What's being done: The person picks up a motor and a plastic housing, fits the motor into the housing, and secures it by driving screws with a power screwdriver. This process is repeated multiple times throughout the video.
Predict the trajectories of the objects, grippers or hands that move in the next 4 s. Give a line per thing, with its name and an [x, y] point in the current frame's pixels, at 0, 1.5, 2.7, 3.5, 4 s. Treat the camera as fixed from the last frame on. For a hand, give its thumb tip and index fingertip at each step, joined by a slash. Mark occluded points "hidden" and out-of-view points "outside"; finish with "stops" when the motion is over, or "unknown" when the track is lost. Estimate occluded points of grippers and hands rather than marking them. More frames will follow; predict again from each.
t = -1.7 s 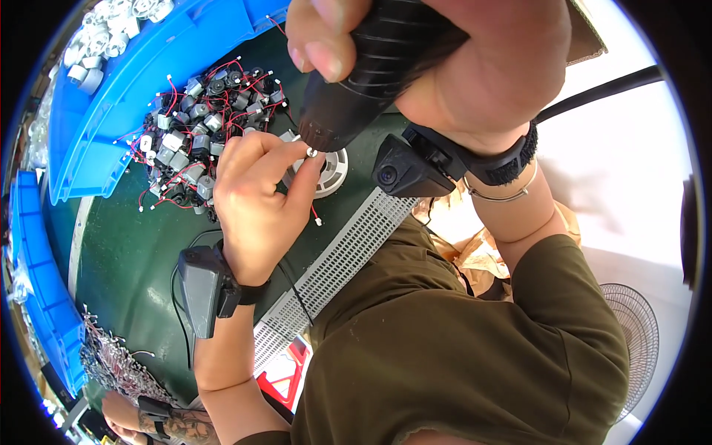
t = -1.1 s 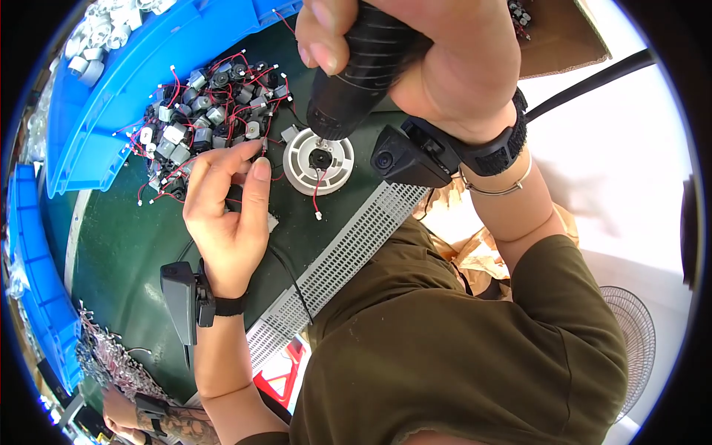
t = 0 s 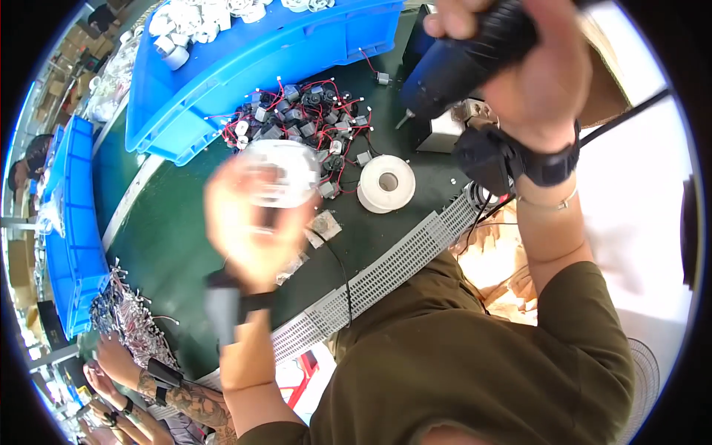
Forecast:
black power screwdriver: [473, 58] [272, 1] [272, 1] [272, 1] outside
white round plastic housing: [280, 174] hidden [163, 247] stops
small motor with red wire: [273, 175] hidden [164, 246] stops
small motor with red wire: hidden [324, 184] [392, 172] [383, 178] [382, 180]
left hand: [292, 193]/[259, 174] [268, 16]/[265, 11] [390, 206]/[382, 149] [397, 198]/[372, 148] [383, 214]/[386, 182]
right hand: outside [338, 131]/[296, 152] [405, 178]/[392, 154] [388, 189]/[381, 167] unknown

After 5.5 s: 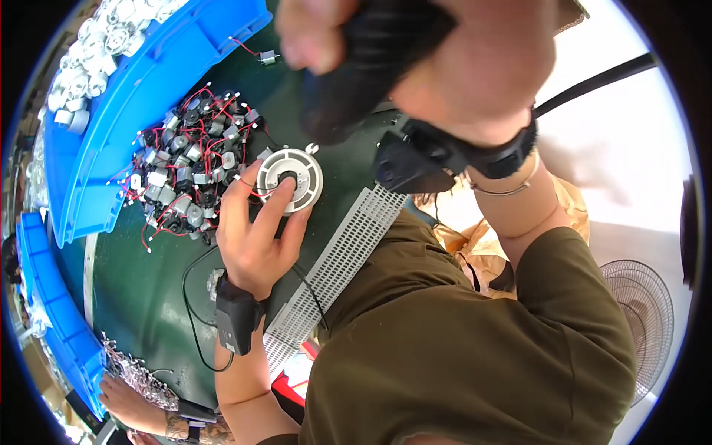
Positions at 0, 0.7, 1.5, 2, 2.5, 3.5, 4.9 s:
black power screwdriver: [367, 65] [323, 102] [369, 5] outside stops
white round plastic housing: [289, 180] [297, 178] [293, 182] [98, 307] [102, 312] [113, 322] [113, 322]
white round plastic housing: hidden hidden hidden hidden [83, 117] [230, 200] [290, 181]
small motor with red wire: [288, 180] [292, 179] [276, 194] hidden hidden [113, 322] [113, 322]
small motor with red wire: hidden hidden hidden hidden [168, 154] [268, 93] [301, 164]
left hand: [293, 205]/[287, 181] [304, 205]/[294, 178] [303, 209]/[285, 190] [84, 291]/[66, 300] [79, 99]/[72, 79] [263, 240]/[222, 160] [316, 208]/[270, 134]
right hand: outside [208, 80]/outside [168, 107]/[140, 18] [139, 180]/[129, 148] [181, 165]/[163, 142] [277, 120]/[263, 69] [319, 172]/[294, 165]

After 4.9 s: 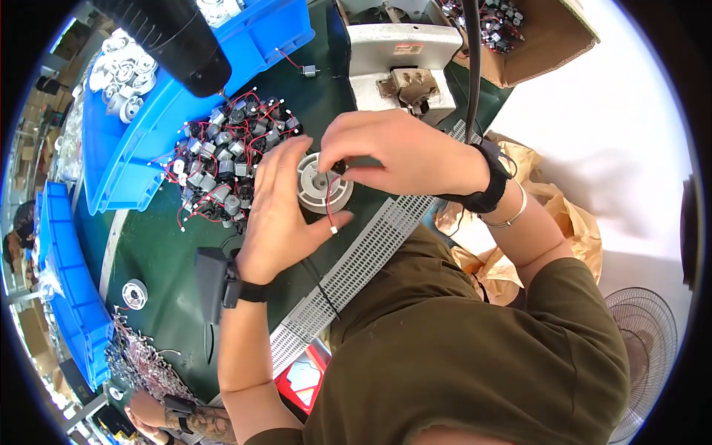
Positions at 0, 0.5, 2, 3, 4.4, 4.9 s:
black power screwdriver: [172, 39] [172, 39] [471, 49] [485, 64] [365, 106] [361, 119]
small motor with red wire: [335, 168] hidden [319, 186] [324, 183] stops
left hand: [343, 210]/[309, 139] [337, 210]/[312, 130] [331, 209]/[316, 185] [344, 206]/[319, 183] [304, 188]/[290, 169] [313, 193]/[304, 191]
right hand: [350, 177]/[330, 167] [350, 187]/[332, 184] [442, 16]/outside [457, 24]/outside [256, 84]/outside [273, 103]/outside

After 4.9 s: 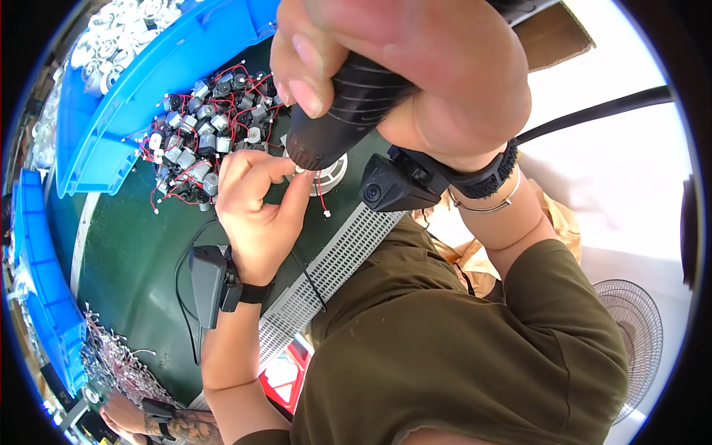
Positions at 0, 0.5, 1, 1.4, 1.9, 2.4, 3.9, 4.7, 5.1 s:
black power screwdriver: [356, 98] [352, 79] [340, 81] [332, 82] [312, 92] [315, 9] outside stops
white round plastic housing: hidden hidden hidden hidden hidden hidden [101, 69] [316, 165] [312, 161]
small motor with red wire: hidden hidden hidden hidden hidden hidden [192, 145] [322, 134] [319, 135]
left hand: [301, 175]/[292, 171] [280, 162]/[261, 138] [260, 151]/[254, 139] [263, 158]/[256, 149] [263, 161]/[261, 151] [314, 202]/[293, 143] [104, 71]/[98, 75] [332, 186]/[313, 124] [330, 186]/[300, 128]
right hand: [300, 40]/outside outside [285, 9]/outside [277, 11]/outside [227, 63]/outside [246, 78]/[236, 24] [189, 136]/[175, 140] [335, 143]/[316, 115] [332, 149]/[319, 122]

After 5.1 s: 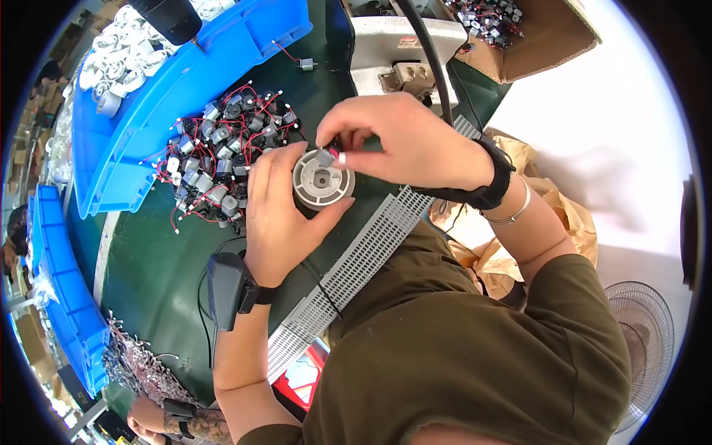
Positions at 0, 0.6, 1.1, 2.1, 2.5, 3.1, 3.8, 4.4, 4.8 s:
black power screwdriver: [169, 17] [169, 17] [169, 17] [169, 17] [169, 17] [180, 28] [192, 40] [435, 43] [472, 53]
white round plastic housing: [323, 179] [326, 211] [465, 240] [304, 176] [321, 176] [323, 183] [331, 175] [318, 184] [313, 188]
small motor with red wire: [326, 157] [371, 216] [543, 236] [443, 263] [366, 219] [325, 185] [330, 176] [317, 185] [311, 190]
left hand: [341, 202]/[309, 148] [337, 231]/[323, 175] [457, 258]/[467, 207] [303, 206]/[291, 150] [329, 200]/[293, 145] [336, 205]/[312, 147] [335, 200]/[323, 180] [324, 209]/[317, 186] [317, 211]/[313, 188]
right hand: [340, 170]/[325, 144] [393, 225]/[364, 193] [545, 249]/[548, 228] [455, 276]/[448, 250] [384, 238]/[369, 203] [341, 184]/[323, 174] unknown

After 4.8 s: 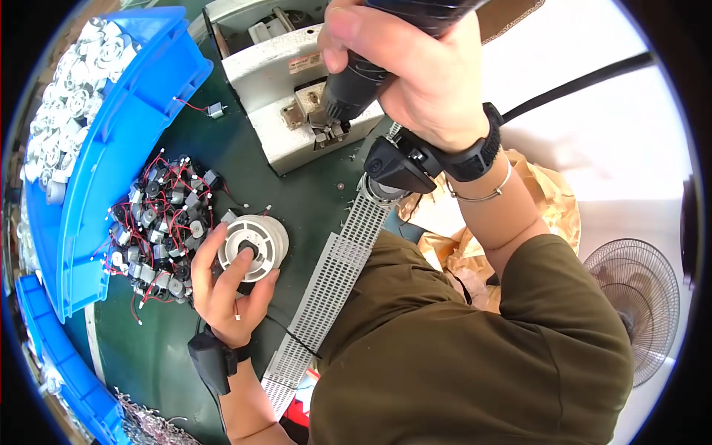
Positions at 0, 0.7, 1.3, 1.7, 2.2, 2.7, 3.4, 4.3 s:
black power screwdriver: [384, 50] [395, 66] [220, 217] [220, 218] [211, 210] [202, 226] [215, 88] [388, 98]
white round plastic housing: [250, 248] [250, 245] [259, 241] [258, 242] [259, 241] [259, 241] [264, 239] [276, 246]
small motor with red wire: [248, 250] [249, 247] [258, 239] [257, 240] [258, 240] [258, 239] [262, 239] [275, 248]
left hand: [262, 267]/[247, 251] [262, 266]/[245, 249] [279, 257]/[256, 244] [279, 256]/[256, 243] [281, 257]/[257, 244] [281, 256]/[256, 244] [285, 259]/[258, 245] [300, 270]/[278, 248]
right hand: [325, 29]/outside [325, 92]/outside [133, 223]/[126, 187] [144, 233]/[137, 213] [141, 242]/[133, 230] [129, 259]/[121, 227] [145, 245]/[112, 157] [238, 265]/[166, 172]

